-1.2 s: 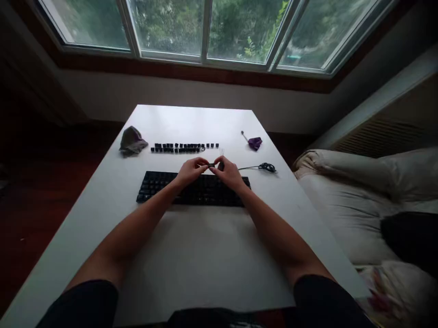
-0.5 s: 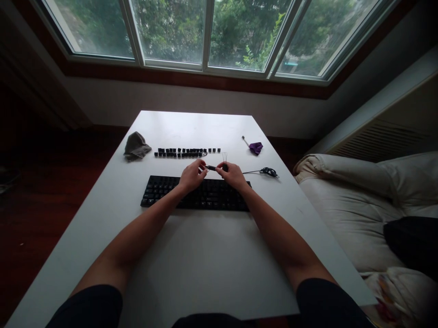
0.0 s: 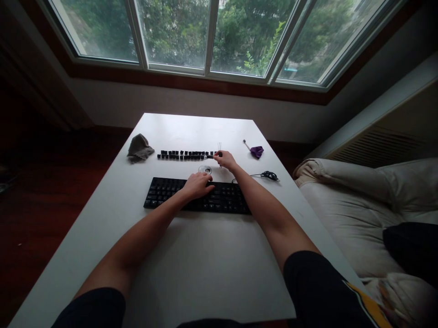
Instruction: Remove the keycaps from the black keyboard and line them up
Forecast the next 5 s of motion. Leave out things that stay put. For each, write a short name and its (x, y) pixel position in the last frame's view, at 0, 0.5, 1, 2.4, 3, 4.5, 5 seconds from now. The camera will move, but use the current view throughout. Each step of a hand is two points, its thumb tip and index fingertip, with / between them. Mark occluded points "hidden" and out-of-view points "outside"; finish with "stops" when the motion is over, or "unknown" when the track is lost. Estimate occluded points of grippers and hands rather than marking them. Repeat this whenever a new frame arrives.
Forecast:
wire keycap puller: (220, 153) (217, 154) (223, 155) (229, 167) (230, 171) (233, 175) (232, 175)
left hand: (214, 186)/(212, 182) (222, 191)/(217, 182) (226, 213)/(228, 185) (207, 211)/(209, 188) stops
right hand: (215, 157)/(215, 158) (211, 158)/(213, 158) (217, 158)/(217, 158) (228, 165)/(224, 159) (234, 167)/(228, 167) (222, 176)/(221, 174) (222, 178)/(220, 175)

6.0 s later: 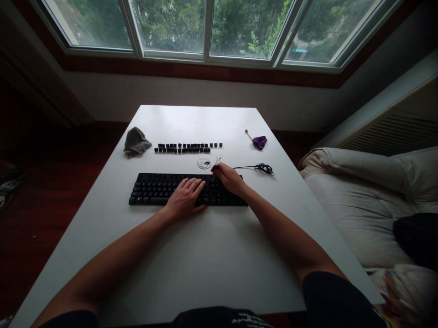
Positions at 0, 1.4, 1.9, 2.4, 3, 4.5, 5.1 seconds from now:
wire keycap puller: (216, 168) (214, 173) (223, 163) (216, 168) (211, 171) (210, 174) (240, 156)
small black keycap: hidden hidden (215, 172) (208, 178) (204, 181) hidden (203, 168)
left hand: (205, 205)/(207, 183) (204, 203)/(206, 183) (207, 203)/(206, 183) (202, 186)/(200, 183) (202, 187)/(204, 183) (205, 191)/(206, 187) (203, 171)/(204, 168)
right hand: (216, 171)/(212, 172) (214, 177)/(212, 175) (221, 167)/(221, 166) (213, 174)/(215, 171) (208, 179)/(209, 175) (207, 179)/(210, 179) (238, 156)/(239, 158)

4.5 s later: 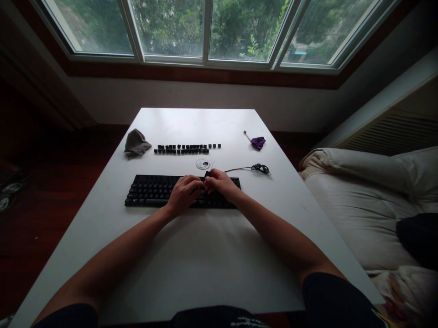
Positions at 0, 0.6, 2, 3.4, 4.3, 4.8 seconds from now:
wire keycap puller: (208, 174) (238, 156) (239, 158) (246, 164) (224, 166) (222, 163)
small black keycap: hidden (200, 168) (213, 150) stops
left hand: (203, 190)/(204, 187) (201, 171)/(202, 168) (213, 153)/(216, 149) (214, 190)/(213, 188) (223, 201)/(219, 187) (217, 205)/(218, 181)
right hand: (205, 179)/(208, 179) (236, 157)/(237, 158) (236, 159)/(237, 160) (243, 163)/(244, 164) (223, 170)/(223, 168) (221, 168)/(221, 167)

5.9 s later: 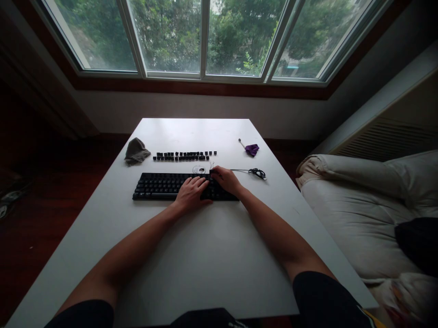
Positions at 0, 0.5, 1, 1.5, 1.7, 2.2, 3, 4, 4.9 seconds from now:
wire keycap puller: (212, 172) (215, 169) (211, 166) (211, 165) (211, 165) (215, 161) stops
left hand: (212, 201)/(210, 182) (209, 195)/(208, 178) (209, 192)/(208, 176) (208, 192)/(208, 176) (208, 193)/(207, 177) (205, 184)/(205, 176) (208, 170)/(206, 172) (207, 174)/(211, 167) (213, 176)/(215, 173)
right hand: (213, 176)/(211, 174) (214, 173)/(212, 171) (211, 171)/(210, 170) (211, 169)/(213, 170) (210, 169)/(213, 172) (214, 164)/(213, 167) (212, 167)/(210, 167) (213, 164)/(212, 164) (211, 165)/(214, 168)

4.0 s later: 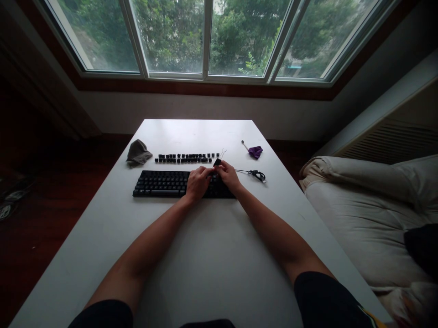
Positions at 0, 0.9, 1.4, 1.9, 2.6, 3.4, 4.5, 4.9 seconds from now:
small black keycap: (209, 173) (209, 172) (209, 171) (209, 170) (209, 169) (213, 159) stops
right hand: (216, 167)/(215, 168) (214, 169)/(217, 171) (220, 166)/(223, 165) (218, 168)/(220, 167) (213, 173)/(211, 168) (216, 161)/(215, 158) (218, 160)/(217, 162) (219, 164)/(219, 167)

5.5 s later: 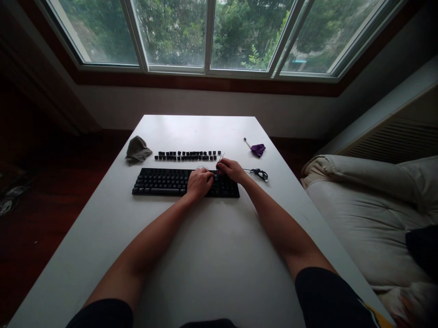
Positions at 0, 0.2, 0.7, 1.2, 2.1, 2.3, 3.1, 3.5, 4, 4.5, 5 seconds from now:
wire keycap puller: (220, 165) (217, 168) (223, 164) (221, 165) (218, 166) (219, 165) (226, 162) (219, 167) (218, 169) (227, 160) (222, 155)
small black keycap: hidden hidden (215, 173) (214, 175) (212, 174) (212, 174) (209, 169) (210, 168) (211, 168) (219, 159) (219, 157)
left hand: (213, 177)/(215, 177) (212, 176)/(213, 177) (215, 178)/(214, 175) (214, 175)/(213, 172) (212, 179)/(214, 169) (212, 179)/(215, 172) (209, 174)/(212, 168) (208, 172)/(210, 167) (207, 172)/(209, 169) (210, 175)/(212, 174) (212, 176)/(213, 177)
right hand: (218, 164)/(218, 168) (215, 169)/(215, 171) (223, 163)/(220, 167) (222, 163)/(221, 166) (219, 162)/(219, 167) (219, 161)/(220, 167) (225, 160)/(224, 164) (216, 171)/(214, 169) (214, 172)/(213, 168) (222, 162)/(221, 158) (220, 158)/(220, 154)

